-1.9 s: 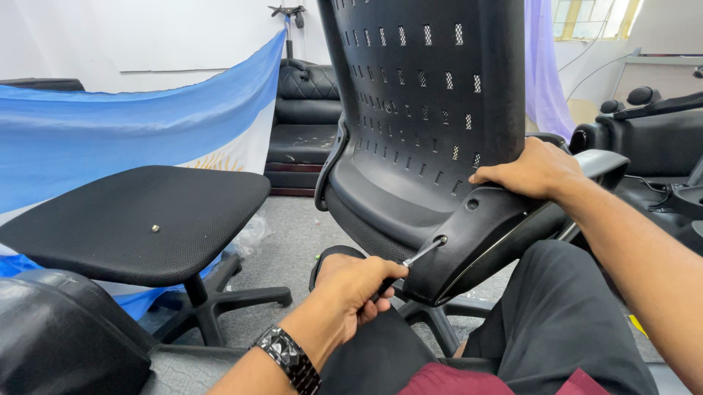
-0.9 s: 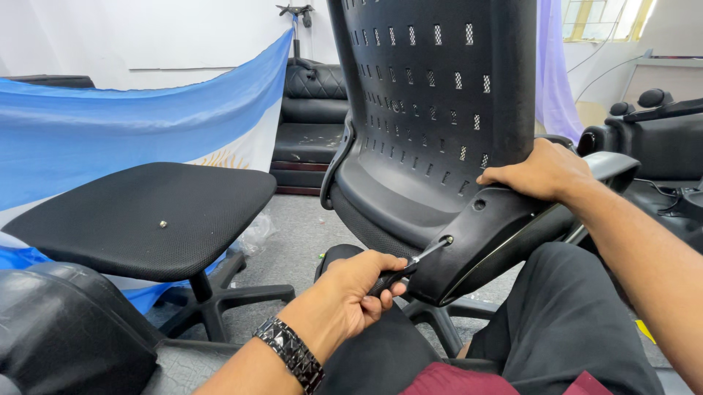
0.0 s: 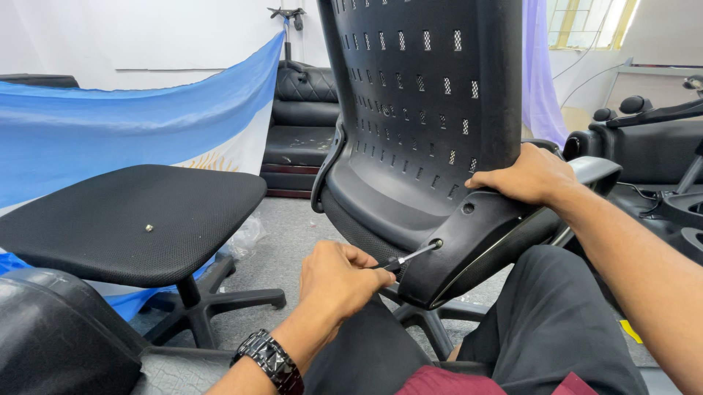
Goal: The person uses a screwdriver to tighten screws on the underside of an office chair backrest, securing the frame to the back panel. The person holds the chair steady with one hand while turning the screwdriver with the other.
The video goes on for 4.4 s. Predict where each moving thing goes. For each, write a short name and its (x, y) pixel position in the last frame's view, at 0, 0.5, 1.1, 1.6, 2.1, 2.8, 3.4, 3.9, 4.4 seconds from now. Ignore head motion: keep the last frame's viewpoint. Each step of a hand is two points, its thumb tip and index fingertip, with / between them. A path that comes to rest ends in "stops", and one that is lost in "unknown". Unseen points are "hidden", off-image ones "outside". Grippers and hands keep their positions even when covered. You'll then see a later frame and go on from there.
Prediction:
black-handled screwdriver: (393, 263) (393, 274) (387, 222) (393, 224) (396, 222) (409, 217) (423, 213) stops
left hand: (390, 275)/(376, 276) (390, 268)/(378, 307) (429, 245)/(414, 254) (434, 241)/(419, 258) (437, 242)/(420, 261) (440, 237)/(423, 254) (439, 237)/(422, 240) stops

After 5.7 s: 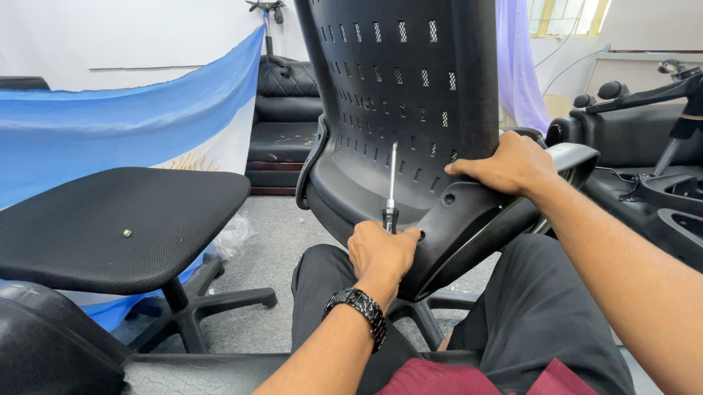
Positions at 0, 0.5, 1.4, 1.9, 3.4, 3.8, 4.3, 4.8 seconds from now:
black-handled screwdriver: (390, 212) (384, 211) (528, 252) (555, 262) (373, 212) (369, 220) (361, 219) (359, 213)
black office chair with perforated backrest: (412, 161) (395, 161) (395, 161) (395, 161) (412, 157) (440, 160) (441, 166) (454, 167)
small metal screw: hidden (421, 223) (560, 270) (582, 330) hidden hidden hidden hidden
left hand: (415, 231)/(400, 246) (415, 227)/(410, 241) (566, 283)/(551, 299) (577, 295)/(569, 303) (401, 217)/(408, 228) (398, 221)/(404, 236) (378, 215)/(395, 231) (371, 202)/(390, 222)
right hand: (453, 174)/(489, 165) (474, 158)/(503, 141) (560, 264)/(555, 279) (603, 338)/(625, 347) (432, 215)/(535, 192) (515, 209)/(571, 197) (523, 231)/(549, 194) (428, 216)/(419, 233)

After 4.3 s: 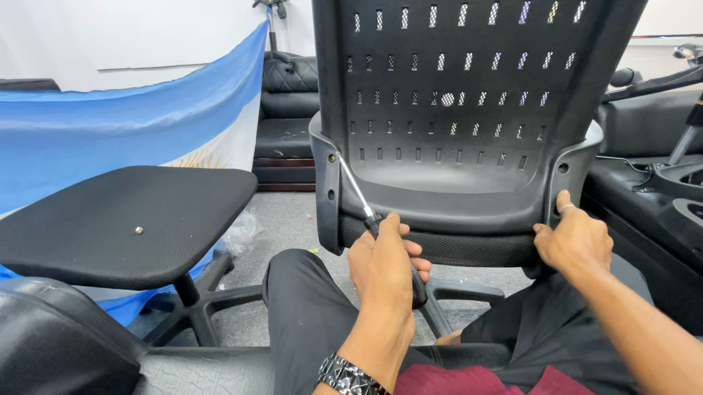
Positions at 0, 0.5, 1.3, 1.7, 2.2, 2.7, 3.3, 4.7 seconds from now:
black-handled screwdriver: (372, 221) (371, 215) (443, 221) (459, 221) (470, 226) (483, 232) (476, 233) (486, 219)
black office chair with perforated backrest: (453, 165) (467, 166) (468, 170) (466, 169) (467, 169) (470, 177) stops
left hand: (390, 217)/(407, 232) (382, 203)/(402, 223) (371, 197)/(366, 221) (407, 214)/(383, 230) (420, 217)/(391, 237) (437, 229)/(433, 248) (395, 155)/(412, 196) (394, 165)/(388, 192)
right hand: (539, 230)/(566, 192) (440, 216)/(431, 233) (463, 241)/(449, 244) (475, 233)/(456, 246) (482, 240)/(474, 249) (496, 245)/(486, 254) (484, 248)/(479, 262) (488, 238)/(474, 240)

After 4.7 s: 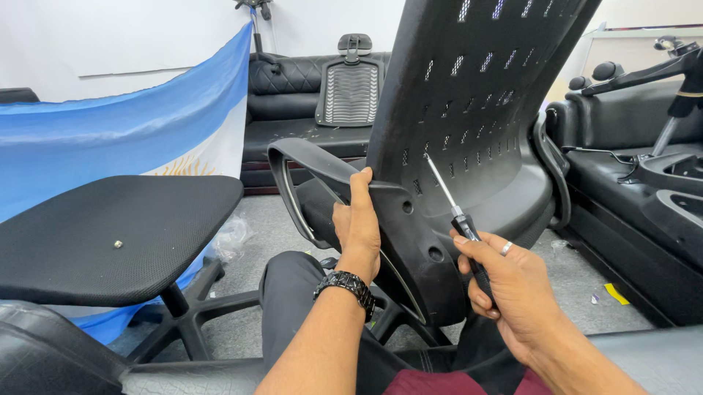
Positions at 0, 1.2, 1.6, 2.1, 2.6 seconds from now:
black-handled screwdriver: (461, 222) (446, 238) (455, 235) (461, 227) (458, 247)
black office chair with perforated backrest: (450, 173) (444, 180) stops
left hand: (367, 169)/(366, 196) (360, 176)/(362, 199) (352, 178)/(363, 190) (342, 176)/(353, 189) (343, 173)/(358, 187)
right hand: (463, 242)/(451, 243) (448, 259)/(439, 256) (454, 254)/(447, 252) (460, 243)/(452, 247) (479, 269)/(470, 247)

